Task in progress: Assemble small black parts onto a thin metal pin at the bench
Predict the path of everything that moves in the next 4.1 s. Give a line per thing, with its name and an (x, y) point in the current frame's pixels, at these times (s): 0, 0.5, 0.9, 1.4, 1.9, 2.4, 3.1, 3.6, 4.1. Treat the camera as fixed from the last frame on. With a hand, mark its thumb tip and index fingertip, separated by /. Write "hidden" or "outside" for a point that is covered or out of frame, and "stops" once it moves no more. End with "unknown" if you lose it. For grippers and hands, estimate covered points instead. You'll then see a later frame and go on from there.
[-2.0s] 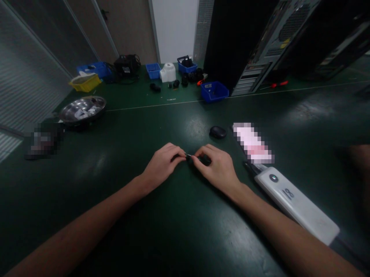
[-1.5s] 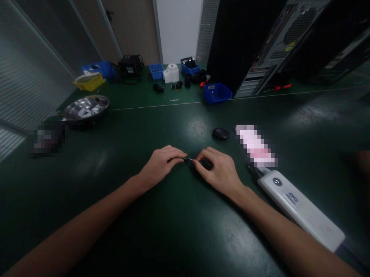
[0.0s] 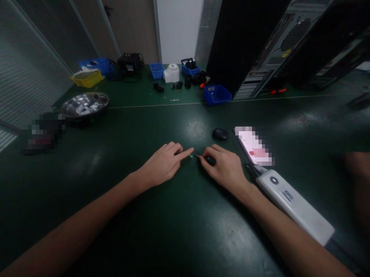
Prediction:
black-handled tool with thin metal pin: (208, 159) (201, 151) (191, 156) (194, 158) (194, 158) (192, 162) (192, 164) (192, 166) (194, 161)
small black part: (179, 153) (172, 163) (84, 154) hidden hidden hidden hidden hidden hidden
small black part: hidden hidden hidden (79, 151) (77, 151) (152, 155) (174, 162) stops
left hand: (181, 161)/(194, 150) (167, 166)/(176, 157) (82, 158)/(85, 151) (71, 155)/(74, 149) (74, 156)/(73, 153) (146, 159)/(147, 157) (172, 164)/(177, 160) (173, 168)/(181, 161) (174, 167)/(184, 153)
right hand: (202, 157)/(205, 159) (193, 149)/(195, 152) (184, 154)/(186, 157) (187, 156)/(188, 159) (188, 156)/(189, 158) (185, 160)/(187, 162) (186, 164)/(187, 164) (184, 164)/(184, 165) (189, 159)/(191, 160)

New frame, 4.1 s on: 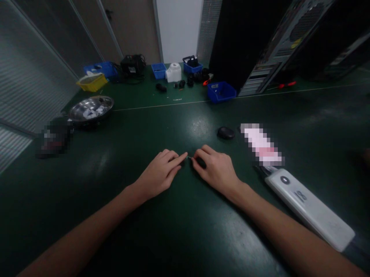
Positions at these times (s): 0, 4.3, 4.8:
black-handled tool with thin metal pin: (199, 161) hidden (195, 175)
small black part: hidden (133, 159) (175, 167)
left hand: (179, 167)/(188, 154) (130, 160)/(132, 156) (178, 172)/(181, 165)

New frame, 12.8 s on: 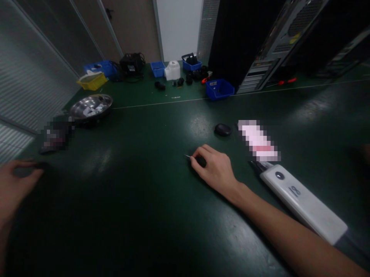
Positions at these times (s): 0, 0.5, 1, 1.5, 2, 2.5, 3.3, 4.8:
black-handled tool with thin metal pin: (199, 160) (199, 160) (195, 165) (193, 167) (191, 172) (195, 165) (199, 163) (197, 163)
small black part: hidden (155, 153) (173, 161) (175, 164) (178, 169) (176, 165) hidden hidden
right hand: (193, 158)/(195, 159) (193, 158)/(195, 159) (189, 164)/(190, 164) (187, 166)/(188, 165) (185, 171)/(185, 170) (188, 164)/(190, 164) (194, 160)/(196, 161) (192, 161)/(194, 163)

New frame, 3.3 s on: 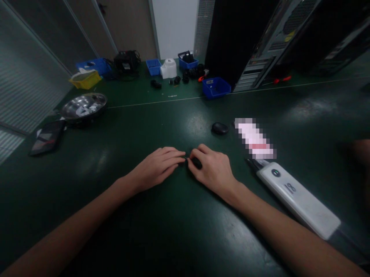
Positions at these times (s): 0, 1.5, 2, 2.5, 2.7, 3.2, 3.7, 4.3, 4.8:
black-handled tool with thin metal pin: (196, 162) (194, 162) (195, 162) (195, 163) (194, 163) (194, 165) (191, 168) (192, 169) (195, 162)
small black part: hidden hidden hidden (87, 151) (164, 158) (171, 159) (177, 165) (178, 167) (168, 161)
right hand: (190, 160)/(193, 161) (189, 161)/(191, 162) (190, 161)/(192, 162) (189, 161)/(191, 162) (189, 161)/(191, 161) (187, 162)/(189, 163) (185, 166)/(186, 167) (184, 168)/(184, 167) (189, 160)/(192, 160)

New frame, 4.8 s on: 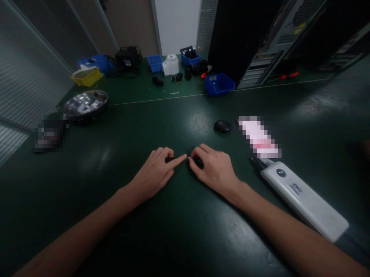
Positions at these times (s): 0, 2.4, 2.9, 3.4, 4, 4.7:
black-handled tool with thin metal pin: (197, 161) (201, 158) (200, 157) (198, 159) (193, 165) (192, 168)
small black part: hidden hidden (83, 153) (175, 157) (176, 162) (178, 165)
right hand: (191, 158)/(194, 159) (194, 155)/(197, 156) (195, 155)/(197, 156) (192, 157)/(194, 159) (186, 164)/(188, 164) (185, 167)/(186, 166)

